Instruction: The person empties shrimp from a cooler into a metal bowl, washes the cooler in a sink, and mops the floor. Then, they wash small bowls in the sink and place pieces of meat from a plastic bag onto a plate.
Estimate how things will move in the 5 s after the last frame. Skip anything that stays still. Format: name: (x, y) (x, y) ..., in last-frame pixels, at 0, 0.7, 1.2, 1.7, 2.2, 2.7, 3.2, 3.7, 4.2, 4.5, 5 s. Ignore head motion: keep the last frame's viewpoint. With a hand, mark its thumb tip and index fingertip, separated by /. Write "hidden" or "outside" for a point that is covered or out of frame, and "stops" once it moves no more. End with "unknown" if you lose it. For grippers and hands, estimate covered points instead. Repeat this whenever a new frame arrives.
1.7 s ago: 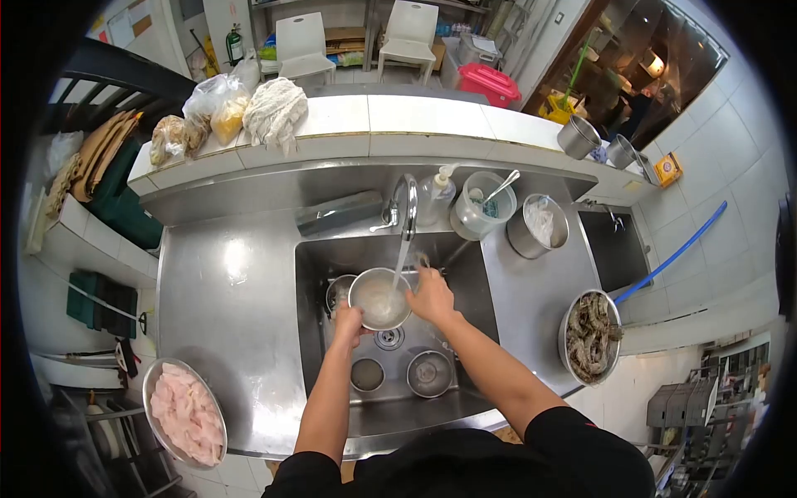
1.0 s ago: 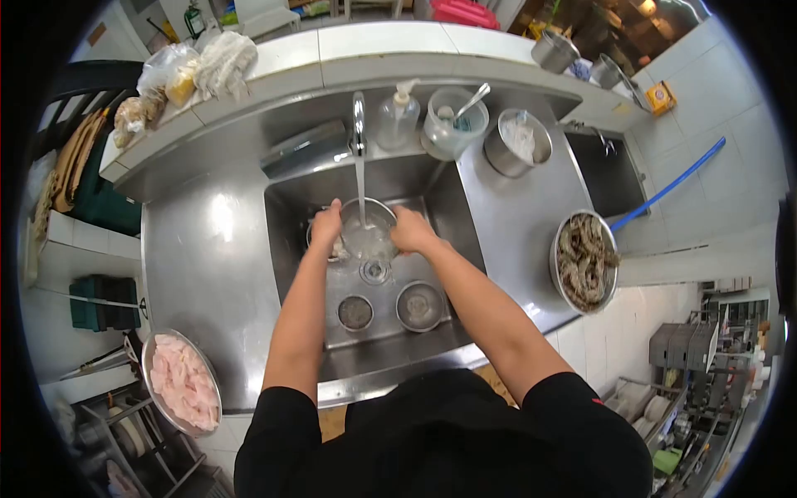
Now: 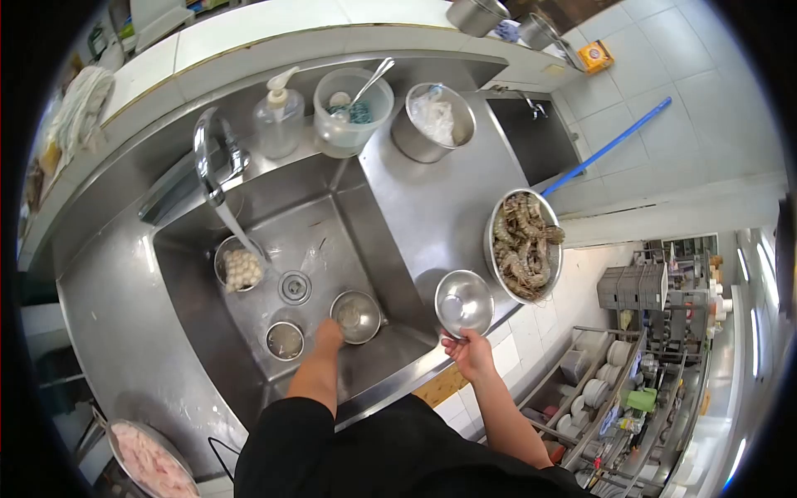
small steel bowl: (463, 303) (453, 258) (453, 258) (453, 258) (453, 258) (454, 261) (504, 363) (580, 345) (597, 323) (586, 324) (622, 325)
small steel bowl: (355, 317) (275, 264) (237, 283) (248, 270) (377, 338) (478, 401) (471, 488) (502, 462) (538, 441) (584, 394) (658, 374)
left hand: (340, 321)/(332, 319) (266, 286)/(265, 272) (227, 301)/(215, 263) (257, 279)/(253, 269) (254, 183)/(234, 165) (431, 269)/(421, 254) (483, 360)/(474, 353) (571, 342)/(569, 338) (591, 320)/(589, 318) (579, 323)/(575, 321) (616, 324)/(614, 324)
right hand: (463, 325)/(450, 324) (389, 308)/(380, 310) (265, 294)/(255, 272) (277, 261)/(285, 242) (414, 339)/(403, 309) (494, 395)/(504, 382) (474, 497)/(470, 497) (505, 472)/(499, 469) (543, 445)/(540, 443) (597, 404)/(594, 402) (670, 381)/(666, 376)

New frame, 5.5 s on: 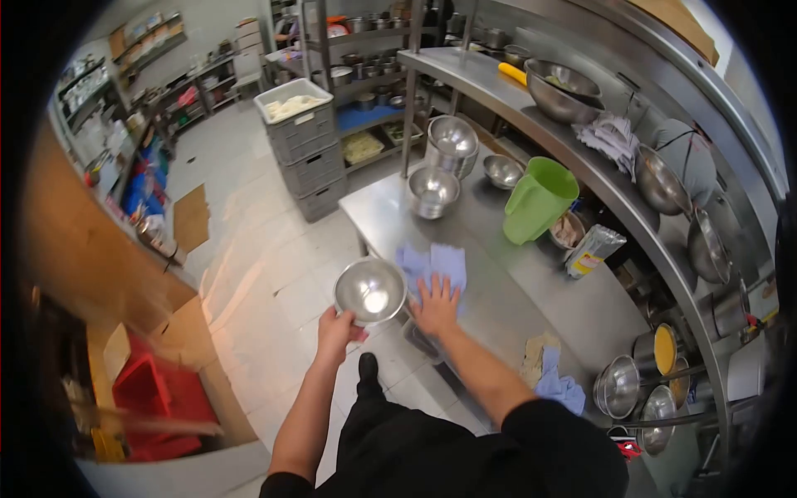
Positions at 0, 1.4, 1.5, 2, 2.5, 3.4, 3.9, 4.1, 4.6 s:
small steel bowl: (370, 290) (434, 187) stops
light blue cloth: (433, 269) (379, 215) (379, 214) (418, 250) (469, 280) stops
white plate: hidden hidden hidden hidden hidden hidden hidden (371, 258) (332, 320)
left hand: (351, 311)/(352, 307) (386, 226)/(383, 206) (387, 228)/(385, 207) (407, 267)/(423, 250) (463, 306)/(478, 286) (398, 248)/(405, 255) (387, 245)/(393, 246) (380, 253)/(384, 250) (301, 301)/(309, 299)
right hand: (414, 301)/(422, 275) (493, 162)/(501, 162) (486, 146)/(496, 147) (427, 264)/(448, 249) (425, 459)/(439, 459) (402, 485)/(404, 486) (420, 444)/(427, 445) (411, 463)/(414, 465) (397, 495)/(398, 492)

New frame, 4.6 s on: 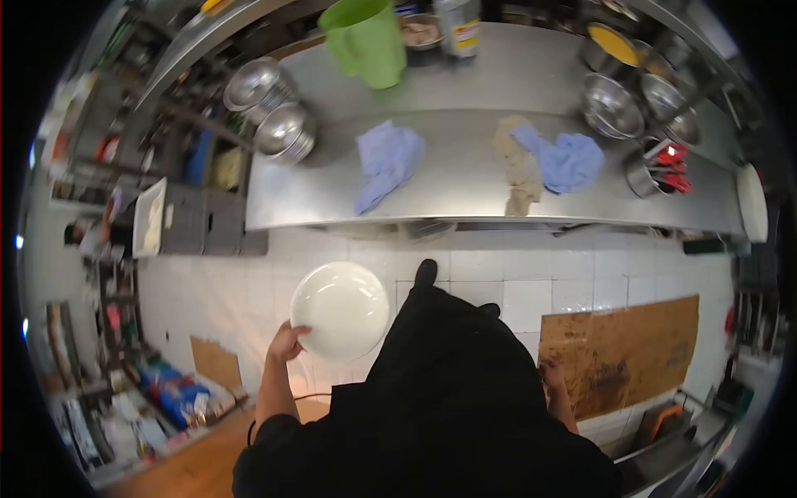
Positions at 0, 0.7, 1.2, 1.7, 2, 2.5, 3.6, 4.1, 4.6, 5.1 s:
white plate: (340, 310) (505, 98) (532, 63) stops
left hand: (308, 325)/(312, 316) (495, 110)/(488, 106) (532, 83)/(523, 85) (728, 289)/(742, 280) (666, 290)/(667, 283) (655, 300)/(651, 296) (735, 309)/(732, 304) (743, 322)/(742, 319) (755, 287)/(753, 283) (760, 280)/(757, 276)
right hand: (541, 361)/(539, 357) (580, 325)/(578, 321) (596, 384)/(591, 382) (627, 356)/(622, 353) (699, 341)/(697, 336) (661, 408)/(658, 407) (688, 404)/(685, 401) (748, 376)/(745, 377) (734, 379)/(732, 382) (760, 319)/(758, 319)

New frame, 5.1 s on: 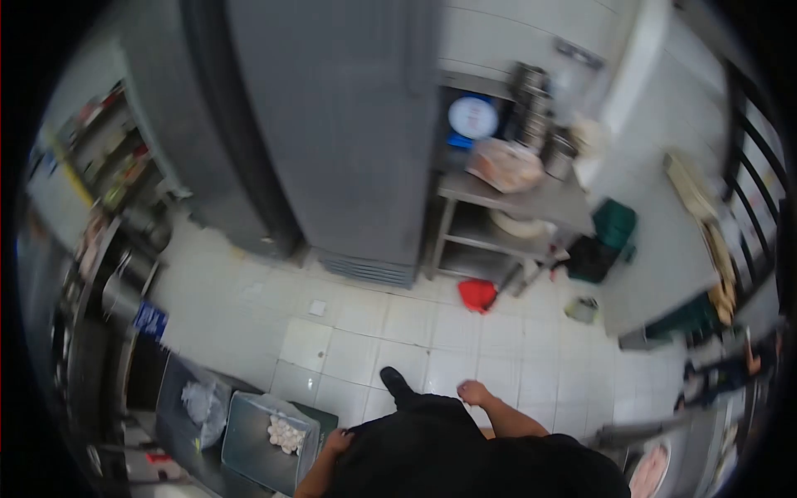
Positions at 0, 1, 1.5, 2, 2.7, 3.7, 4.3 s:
left hand: (355, 431)/(348, 425) outside outside outside unknown
right hand: (457, 393)/(458, 389) (290, 434)/(289, 431) outside outside unknown

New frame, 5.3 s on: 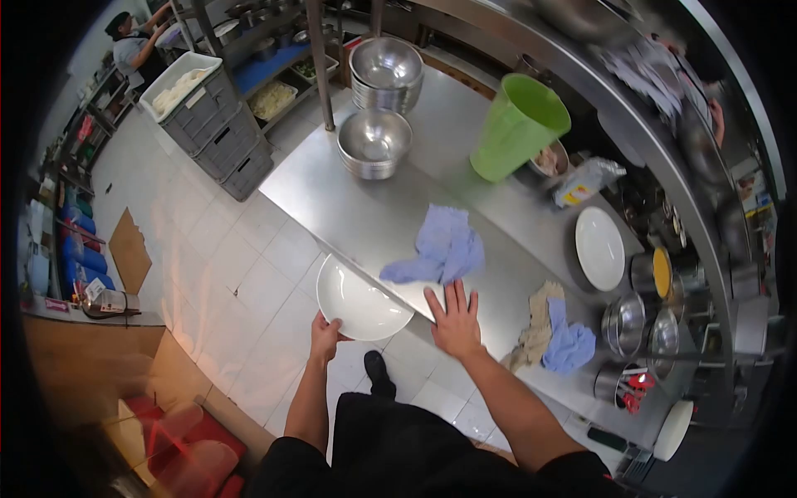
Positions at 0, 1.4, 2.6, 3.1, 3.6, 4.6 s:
white plate: (362, 300) outside outside outside outside outside
left hand: (340, 317)/(339, 302) outside outside outside outside outside
right hand: (434, 322)/(429, 285) outside outside outside outside outside

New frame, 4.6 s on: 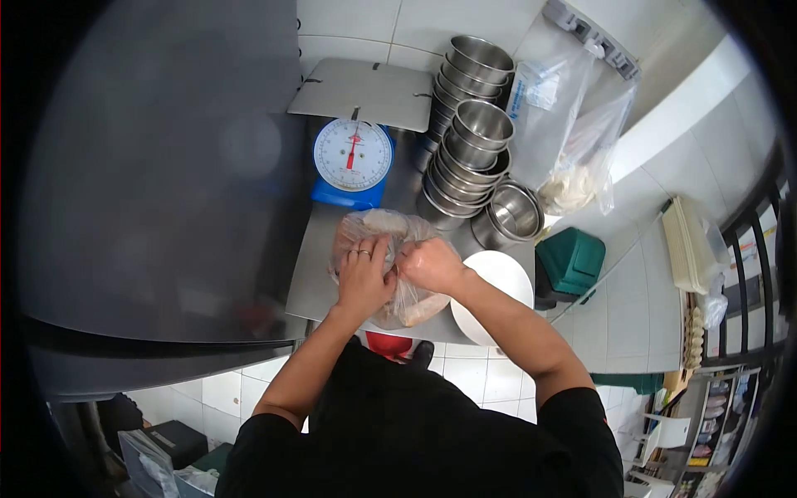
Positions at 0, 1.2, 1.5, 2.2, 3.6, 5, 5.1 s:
clear plastic bag of meat: (389, 266) (383, 271) (396, 267) (399, 269) (410, 269) (426, 261) (426, 261)
piece of pork belly: hidden hidden (430, 247) (417, 244) hidden (521, 278) (521, 278)
piece of pork belly: hidden (387, 260) (387, 260) (387, 260) (396, 256) (501, 315) (504, 316)
left hand: (390, 270)/(385, 233) (314, 243)/(321, 242) (337, 255)/(340, 252) (347, 240)/(358, 249) (401, 272)/(377, 251) (505, 312)/(488, 307) (505, 312)/(486, 304)
right hand: (406, 266)/(408, 258) (450, 270)/(441, 262) (520, 259)/(505, 247) (420, 264)/(428, 233) (499, 272)/(501, 262) (518, 321)/(524, 285) (507, 329)/(515, 291)

